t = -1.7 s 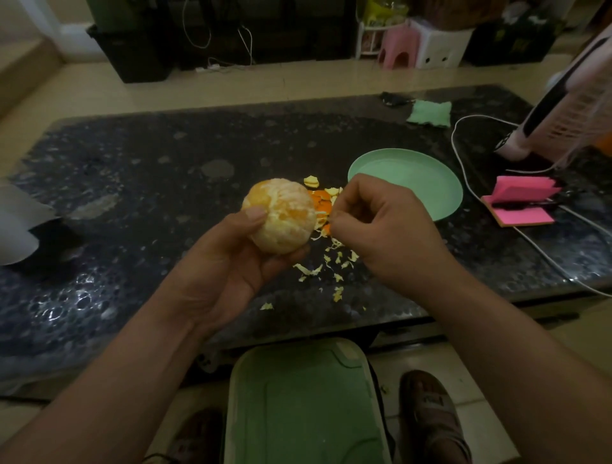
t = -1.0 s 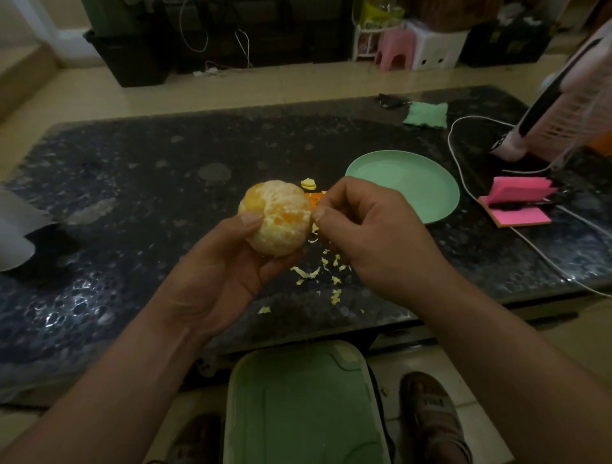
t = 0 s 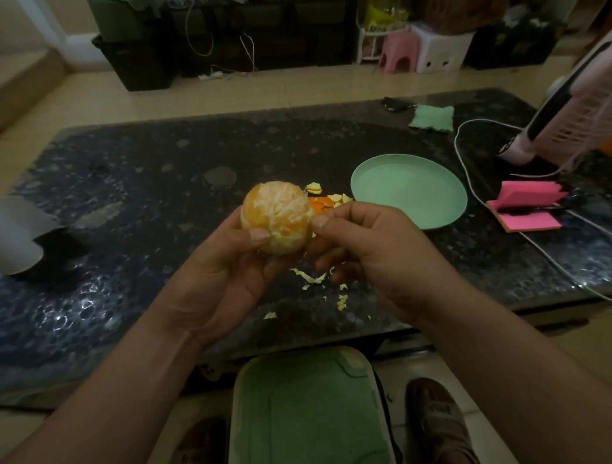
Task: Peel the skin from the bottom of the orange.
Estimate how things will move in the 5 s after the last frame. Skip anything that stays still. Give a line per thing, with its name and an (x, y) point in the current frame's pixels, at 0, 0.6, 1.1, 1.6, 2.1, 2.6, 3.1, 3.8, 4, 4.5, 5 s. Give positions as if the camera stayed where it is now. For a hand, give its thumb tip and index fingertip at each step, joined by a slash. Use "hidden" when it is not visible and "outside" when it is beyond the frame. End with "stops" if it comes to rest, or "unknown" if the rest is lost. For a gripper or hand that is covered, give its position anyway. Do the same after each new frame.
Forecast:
peeled orange: (277, 217) (285, 224) (288, 219) (286, 229) (285, 231) (286, 232) (284, 229) (286, 228) (282, 225) (277, 223) (282, 225)
left hand: (270, 233)/(288, 198) (279, 246)/(285, 205) (276, 228)/(292, 207) (277, 244)/(286, 212) (277, 246)/(286, 213) (272, 229)/(301, 220) (270, 226)/(299, 219) (274, 227)/(303, 216) (266, 221)/(301, 213) (255, 219)/(299, 213) (266, 217)/(293, 210)
right hand: (318, 224)/(317, 238) (325, 240)/(325, 244) (333, 225)/(326, 232) (328, 242)/(327, 248) (327, 244)/(325, 251) (331, 239)/(330, 246) (326, 232)/(325, 244) (331, 239)/(337, 245) (335, 237)/(341, 243) (338, 239)/(349, 249) (317, 231)/(318, 232)

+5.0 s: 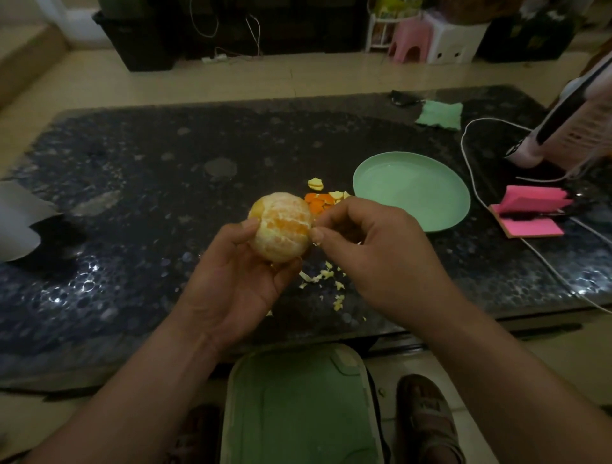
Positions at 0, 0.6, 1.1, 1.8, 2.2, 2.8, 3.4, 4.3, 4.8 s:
left hand: (264, 219)/(293, 210) (274, 224)/(297, 215) (260, 217)/(296, 204) (261, 218)/(287, 204) (275, 223)/(291, 207) (252, 212)/(296, 213) (283, 237)/(283, 215) (301, 243)/(268, 206) (300, 244)/(265, 204)
right hand: (316, 235)/(316, 236) (324, 239)/(329, 244) (325, 232)/(329, 239) (334, 218)/(341, 228) (318, 230)/(322, 231) (320, 224)/(320, 230) (314, 230)/(322, 231) (320, 233)/(321, 245) (316, 232)/(318, 238)

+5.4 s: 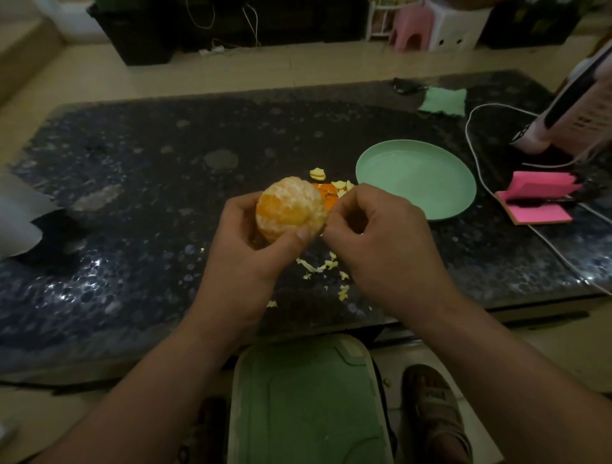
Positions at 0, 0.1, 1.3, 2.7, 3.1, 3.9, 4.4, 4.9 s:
peeled orange: (291, 209) (290, 209) (275, 209) (288, 217) (281, 217) (289, 219) (282, 213) (287, 213)
left hand: (307, 229)/(275, 199) (303, 230)/(276, 202) (266, 211)/(280, 199) (272, 217)/(291, 207) (276, 219)/(279, 206) (288, 227)/(281, 209) (282, 229)/(275, 204) (289, 226)/(280, 204)
right hand: (332, 220)/(335, 229) (336, 216)/(338, 226) (343, 198)/(337, 205) (340, 217)/(342, 221) (321, 219)/(323, 217) (335, 221)/(341, 227) (319, 214)/(323, 222) (335, 210)/(331, 221)

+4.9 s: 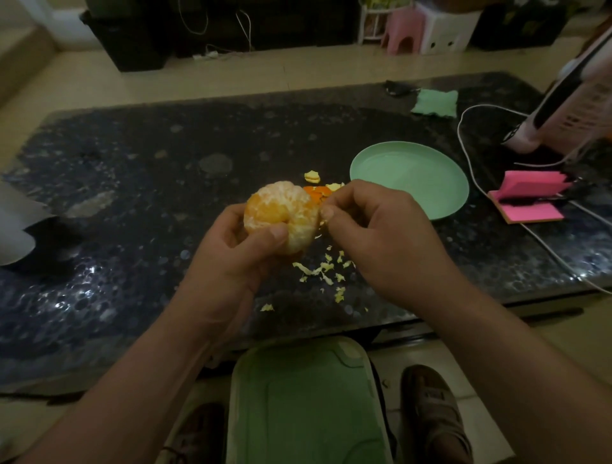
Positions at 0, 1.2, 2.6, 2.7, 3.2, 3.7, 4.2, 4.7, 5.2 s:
left hand: (283, 230)/(274, 208) (263, 222)/(279, 205) (261, 214)/(291, 204) (262, 213)/(292, 204) (282, 223)/(288, 202) (299, 228)/(268, 193) (304, 235)/(271, 192) (298, 232)/(266, 197) (298, 233)/(264, 195)
right hand: (329, 212)/(325, 223) (338, 205)/(340, 227) (326, 218)/(326, 228) (331, 213)/(327, 227) (332, 218)/(329, 222) (314, 221)/(323, 231) (318, 226)/(319, 240) (322, 229)/(324, 242) (317, 225)/(320, 238)

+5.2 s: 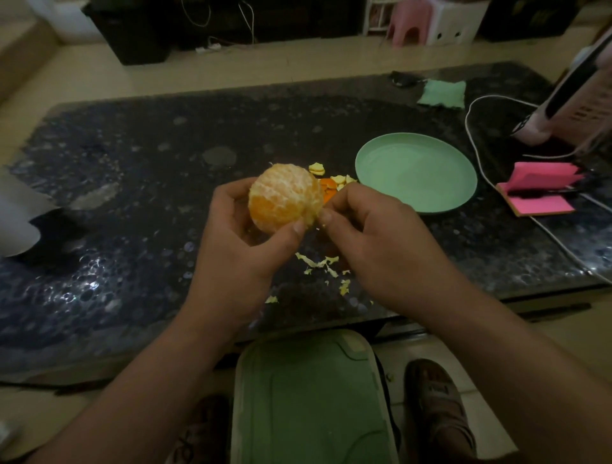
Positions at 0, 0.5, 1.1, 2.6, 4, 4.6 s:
peeled orange: (285, 199) (289, 205) (285, 207) (241, 199) (277, 205) (279, 211)
left hand: (303, 222)/(269, 185) (307, 233)/(271, 189) (277, 215)/(281, 200) (217, 194)/(264, 194) (271, 209)/(276, 197) (278, 216)/(273, 205)
right hand: (323, 215)/(326, 229) (320, 221)/(329, 235) (324, 218)/(334, 234) (350, 217)/(342, 214) (312, 207)/(317, 202) (316, 211)/(322, 219)

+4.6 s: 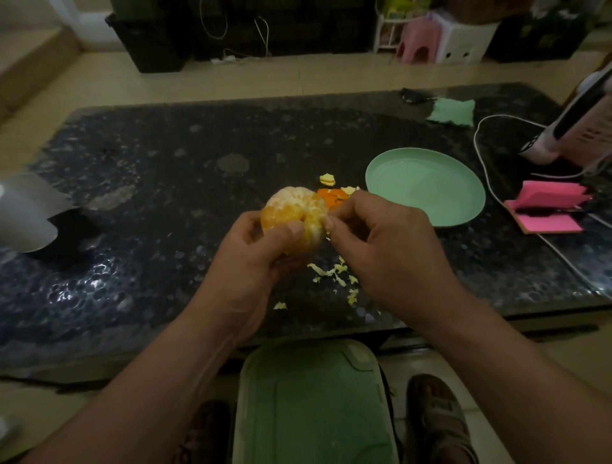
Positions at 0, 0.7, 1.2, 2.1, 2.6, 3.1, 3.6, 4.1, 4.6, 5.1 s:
left hand: (293, 224)/(287, 213) (309, 221)/(283, 207) (308, 232)/(286, 214) (281, 217)/(279, 207) (284, 219)/(286, 209) (272, 214)/(289, 208) (284, 220)/(299, 216) (287, 219)/(293, 213) (285, 222)/(294, 211) (286, 224)/(292, 212)
right hand: (331, 221)/(336, 229) (331, 223)/(334, 221) (337, 229)/(347, 237) (331, 218)/(329, 225) (341, 220)/(337, 228) (328, 221)/(330, 223) (338, 223)/(343, 231) (347, 216)/(345, 219) (346, 213)/(356, 239) (325, 222)/(329, 225)

